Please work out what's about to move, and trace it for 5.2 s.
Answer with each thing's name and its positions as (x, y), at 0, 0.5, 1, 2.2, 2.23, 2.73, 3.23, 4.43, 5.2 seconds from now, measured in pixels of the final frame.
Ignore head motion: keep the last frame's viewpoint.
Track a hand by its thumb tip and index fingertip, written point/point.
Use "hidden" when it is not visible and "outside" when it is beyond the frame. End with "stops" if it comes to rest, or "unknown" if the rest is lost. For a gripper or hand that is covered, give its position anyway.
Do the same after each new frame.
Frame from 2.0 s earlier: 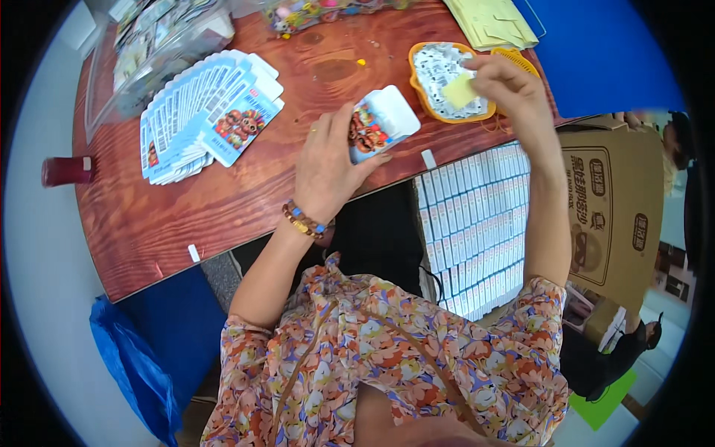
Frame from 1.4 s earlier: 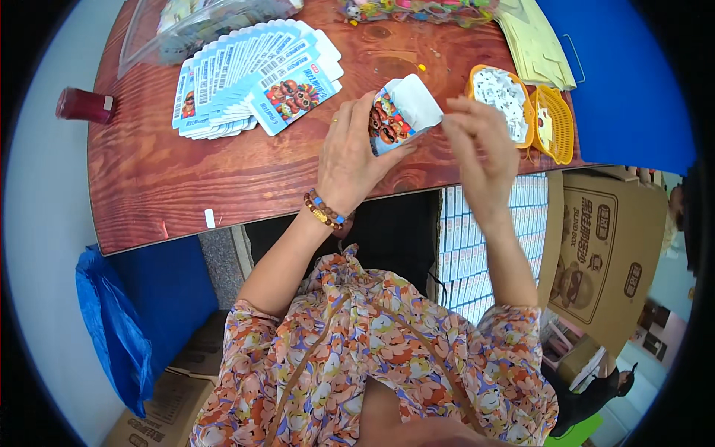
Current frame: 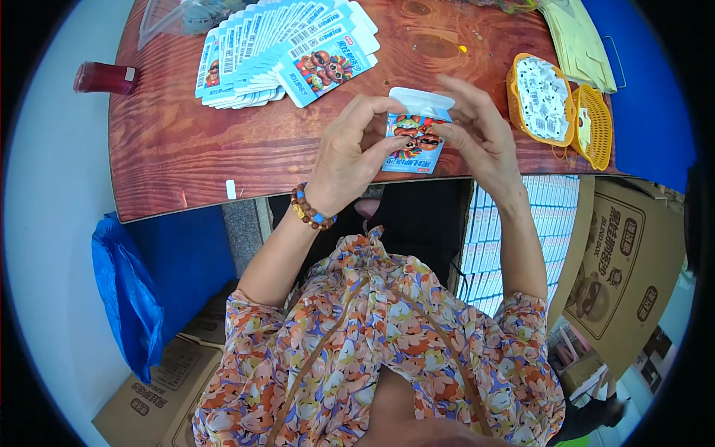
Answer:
blue cartoon-printed box: (416, 139) (414, 154) (414, 161) (412, 158) (411, 159) (429, 170) (516, 303) hidden hidden
left hand: (405, 143)/(402, 111) (405, 155)/(400, 118) (410, 158)/(393, 109) (405, 147)/(406, 117) (405, 147)/(405, 117) (421, 163)/(426, 137) (474, 227)/(495, 200) (379, 131)/(373, 89) (328, 86)/(311, 34)
right hand: (440, 123)/(433, 106) (439, 132)/(422, 116) (441, 138)/(424, 125) (437, 156)/(430, 125) (438, 156)/(429, 128) (452, 164)/(447, 134) (524, 303)/(521, 297) (497, 335)/(493, 337) (370, 34)/(367, 22)

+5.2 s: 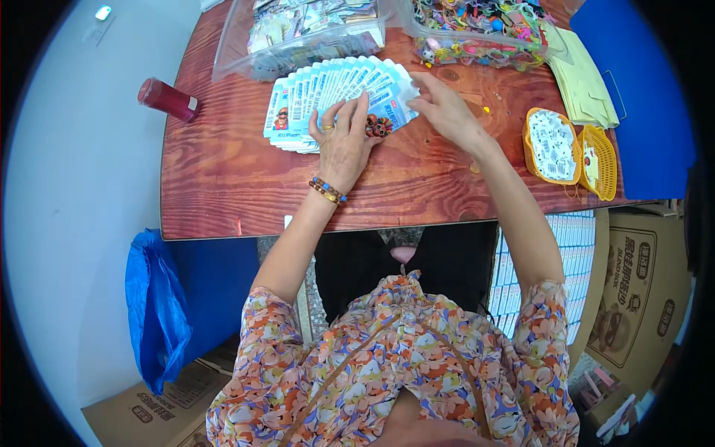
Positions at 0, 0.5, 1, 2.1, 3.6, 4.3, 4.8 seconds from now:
blue cartoon-printed box: (380, 121) (395, 144) (400, 147) (419, 195) (428, 204) (430, 206) (416, 180)
left hand: (376, 142)/(366, 96) (399, 172)/(373, 117) (414, 167)/(386, 142) (415, 198)/(406, 163) (425, 202)/(418, 163) (422, 193)/(419, 159) (429, 201)/(390, 137)
right hand: (412, 99)/(408, 88) (412, 114)/(408, 112) (425, 152)/(424, 125) (439, 166)/(430, 150) (446, 188)/(436, 163) (451, 174)/(443, 162) (420, 170)/(408, 171)

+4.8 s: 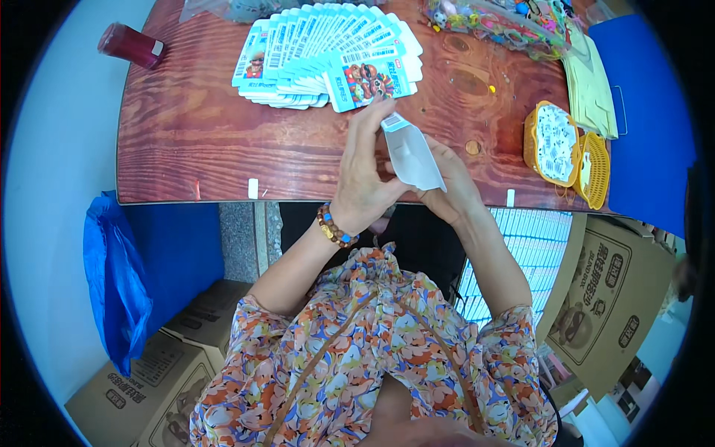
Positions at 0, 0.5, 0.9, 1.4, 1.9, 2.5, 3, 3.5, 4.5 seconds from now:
blue cartoon-printed box: (411, 154) (322, 111) (288, 130) (335, 97) (369, 101) (385, 98) (385, 106) (420, 70) (433, 101)
pastel cartoon foil packet: hidden hidden hidden outside (416, 65) (388, 87) (389, 98) (422, 60) (439, 95)
left hand: (420, 179)/(389, 101) (353, 144)/(307, 90) (318, 154)/(272, 112) (350, 129)/(304, 81) (383, 130)/(345, 71) (384, 134)/(355, 70) (383, 140)/(361, 76) (415, 106)/(391, 45) (425, 136)/(407, 71)
right hand: (414, 142)/(400, 141) (376, 2)/outside outside outside (461, 81)/(458, 48) (505, 9)/outside outside outside outside

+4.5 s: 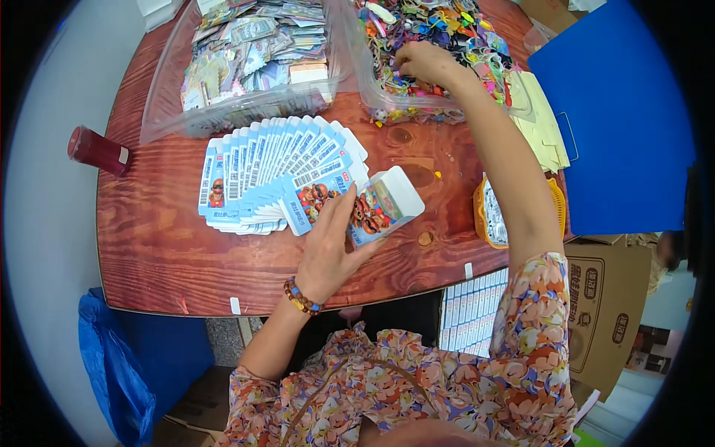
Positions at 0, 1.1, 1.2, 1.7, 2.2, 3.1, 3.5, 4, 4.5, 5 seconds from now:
blue cartoon-printed box: (381, 208) (400, 244) (407, 248) (421, 251) (426, 251) (435, 250) (437, 249) (444, 247) stops
pastel cartoon foil packet: (385, 200) (403, 234) (410, 239) (425, 242) (431, 242) (441, 243) (444, 241) hidden hidden hidden
small white sachet: hidden hidden hidden hidden hidden hidden hidden (500, 223) (505, 209) (509, 196)
left hand: (378, 240)/(353, 185) (396, 272)/(379, 219) (402, 276)/(389, 223) (413, 279)/(405, 226) unknown
right hand: (406, 70)/(403, 69) (513, 196)/(511, 184) (507, 210)/(509, 201) (511, 213)/(511, 215) (498, 210)/(495, 200) (502, 209)/(503, 208) (514, 206)/(510, 204) (508, 226)/(505, 228) (508, 196)/(508, 187) (515, 198)/(513, 200)

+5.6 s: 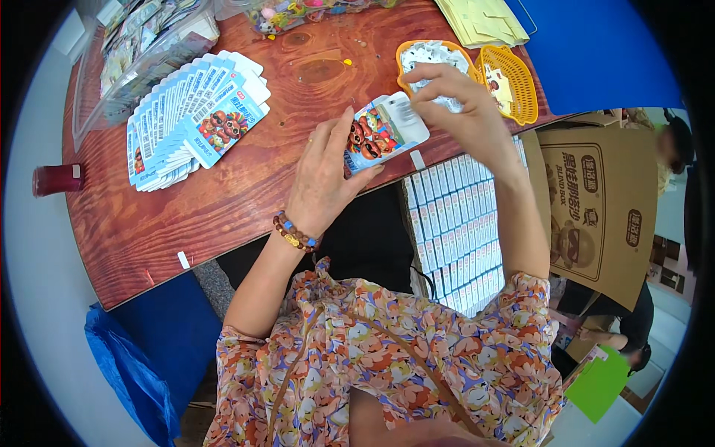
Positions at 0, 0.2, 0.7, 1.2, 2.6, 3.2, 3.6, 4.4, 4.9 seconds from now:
blue cartoon-printed box: (380, 134) (370, 137) (360, 139) (359, 137) (311, 133) (308, 153) (301, 176) (314, 193) (316, 194)
small yellow picture card: (495, 83) (495, 83) (493, 78) (377, 118) hidden hidden hidden hidden hidden
left hand: (371, 167)/(349, 109) (367, 170)/(344, 111) (360, 172)/(331, 114) (356, 169)/(325, 114) (322, 156)/(278, 122) (296, 167)/(285, 134) (294, 181)/(281, 148) (305, 195)/(279, 153) (313, 198)/(287, 153)
right hand: (419, 108)/(414, 104) (409, 110)/(399, 98) (494, 82)/(497, 79) (390, 99)/(386, 99) (332, 134)/(325, 110) (331, 141)/(325, 124) (313, 142)/(308, 130) (321, 159)/(306, 150) (322, 164)/(307, 154)

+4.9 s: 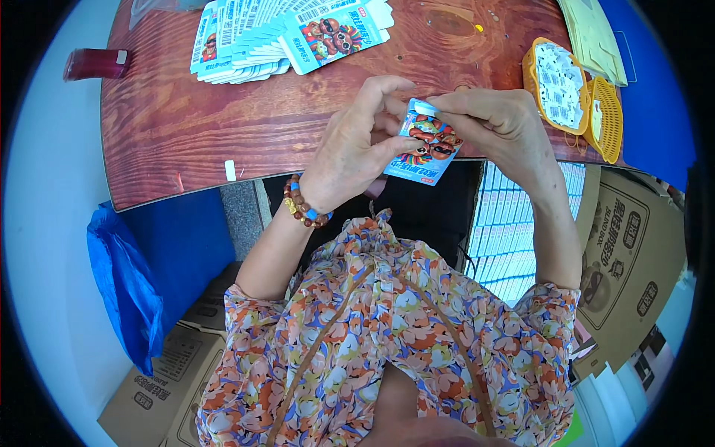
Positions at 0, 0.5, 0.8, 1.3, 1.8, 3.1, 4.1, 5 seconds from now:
blue cartoon-printed box: (426, 143) (424, 141) (429, 131) (447, 145) (510, 317) hidden hidden hidden
blue cartoon-printed box: (333, 36) (333, 36) (333, 36) (333, 36) (333, 36) (339, 47) (359, 67) (373, 110)
left hand: (420, 146)/(409, 89) (416, 140)/(417, 93) (416, 129)/(419, 85) (434, 139)/(441, 107) (474, 186)/(495, 157) (336, 49)/(327, 7) (374, 93)/(337, 57) (369, 113)/(356, 68)
right hand: (445, 115)/(431, 98) (443, 128)/(432, 104) (464, 124)/(457, 91) (472, 147)/(464, 118) (510, 318)/(507, 311) (480, 135)/(473, 116) (387, 78)/(388, 46) (407, 63)/(393, 50)

